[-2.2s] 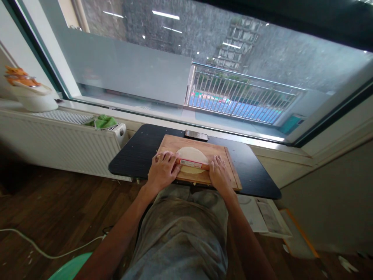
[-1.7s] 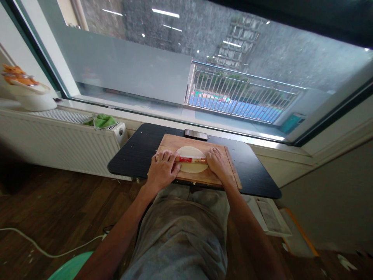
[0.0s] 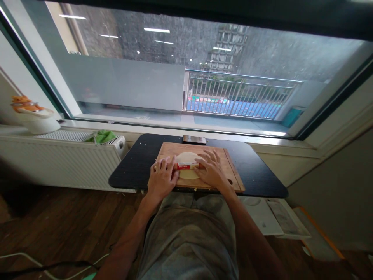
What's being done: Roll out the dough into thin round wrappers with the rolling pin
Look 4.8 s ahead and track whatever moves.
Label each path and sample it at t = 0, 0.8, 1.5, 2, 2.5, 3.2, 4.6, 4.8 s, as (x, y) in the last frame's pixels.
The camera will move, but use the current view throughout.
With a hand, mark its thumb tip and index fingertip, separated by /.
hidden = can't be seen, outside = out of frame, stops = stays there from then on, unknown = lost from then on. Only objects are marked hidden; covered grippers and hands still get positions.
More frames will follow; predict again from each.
wooden rolling pin with red label: (189, 166) (195, 150) (196, 149) (209, 142) (215, 142) (217, 143) (192, 157) (192, 158)
flat round dough wrapper: (188, 165) (188, 165) (195, 167) (202, 165) (205, 172) (197, 168) stops
left hand: (176, 171)/(175, 157) (178, 167)/(176, 160) (188, 168)/(182, 153) (192, 158)/(192, 139) (202, 157)/(207, 135) (189, 160)/(190, 156) (180, 156)/(181, 153) (179, 162)/(180, 154)
right hand: (196, 166)/(195, 160) (204, 158)/(205, 156) (206, 157)/(206, 155) (215, 152)/(214, 151) (219, 152)/(217, 151) (221, 151)/(217, 153) (201, 152)/(197, 147) (197, 146)/(195, 141)

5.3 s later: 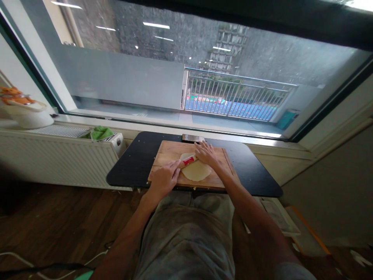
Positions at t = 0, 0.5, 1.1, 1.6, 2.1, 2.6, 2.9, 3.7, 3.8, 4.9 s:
wooden rolling pin with red label: (191, 159) (196, 164) (186, 160) (189, 160) (190, 160) (184, 153) (188, 159) (188, 152) (188, 150) (191, 157)
left hand: (180, 169)/(182, 162) (190, 177)/(190, 165) (179, 169)/(177, 163) (182, 174)/(181, 164) (180, 169)/(179, 162) (169, 150)/(167, 149) (169, 159)/(170, 154) (177, 141)/(172, 136) (177, 139)/(172, 134) (180, 152)/(180, 148)
right hand: (197, 151)/(194, 143) (197, 150)/(197, 142) (180, 141)/(180, 134) (188, 145)/(189, 139) (191, 146)/(192, 139) (187, 143)/(188, 137) (193, 155)/(193, 148) (199, 141)/(198, 139) (200, 141)/(199, 139) (204, 160)/(200, 152)

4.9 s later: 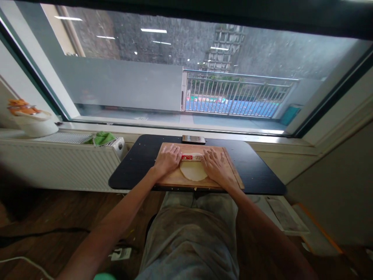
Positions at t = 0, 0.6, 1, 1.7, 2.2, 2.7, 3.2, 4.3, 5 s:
wooden rolling pin with red label: (192, 158) (192, 154) (192, 162) (195, 162) (195, 170) (195, 162) (195, 154) (193, 165) (195, 164)
left hand: (180, 153)/(180, 149) (180, 149)/(179, 150) (179, 162)/(181, 156) (181, 153)/(181, 146) (181, 165)/(183, 156) (182, 152)/(182, 146) (183, 145)/(183, 138) (186, 159)/(185, 158) (188, 161)/(188, 159)
right hand: (204, 160)/(201, 153) (203, 153)/(200, 148) (207, 166)/(203, 157) (206, 159)/(203, 153) (206, 168)/(208, 157) (207, 158)/(203, 150) (204, 143)/(203, 140) (201, 163)/(201, 155) (202, 160)/(200, 156)

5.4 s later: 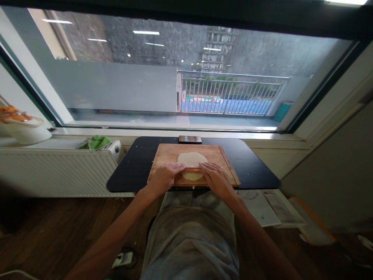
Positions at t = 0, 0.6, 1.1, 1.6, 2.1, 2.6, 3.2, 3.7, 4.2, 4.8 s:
wooden rolling pin with red label: (192, 170) (192, 173) (193, 175) (193, 177) (192, 179) (193, 179) (193, 181) (193, 181) (193, 179) (192, 177)
left hand: (173, 173)/(187, 167) (174, 176)/(187, 172) (179, 176)/(184, 173) (180, 179)/(185, 175) (180, 180)/(186, 175) (180, 181)/(185, 176) (180, 182)/(186, 177) (180, 182)/(186, 177) (181, 180)/(186, 175) (181, 177)/(185, 171)
right hand: (203, 170)/(195, 164) (206, 176)/(196, 171) (205, 178)/(197, 174) (205, 179)/(198, 176) (204, 180)/(199, 178) (204, 180)/(199, 178) (204, 182)/(199, 180) (203, 183)/(198, 181) (202, 180)/(196, 175) (201, 177)/(194, 170)

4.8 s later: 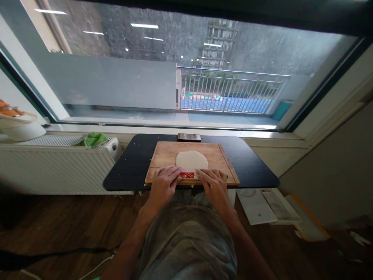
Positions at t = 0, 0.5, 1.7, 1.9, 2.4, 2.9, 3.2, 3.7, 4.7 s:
wooden rolling pin with red label: (191, 175) (190, 166) (190, 151) (191, 151) (201, 142) stops
left hand: (180, 175)/(184, 169) (181, 162)/(184, 158) (183, 147)/(181, 144) (183, 146)/(182, 144) (183, 150)/(181, 150) (184, 152)/(181, 152) (183, 151)/(181, 150) (183, 152)/(182, 151) (184, 151)/(182, 147)
right hand: (200, 175)/(193, 169) (196, 163)/(191, 161) (193, 147)/(194, 148) (191, 152)/(192, 148) (202, 144)/(204, 142) stops

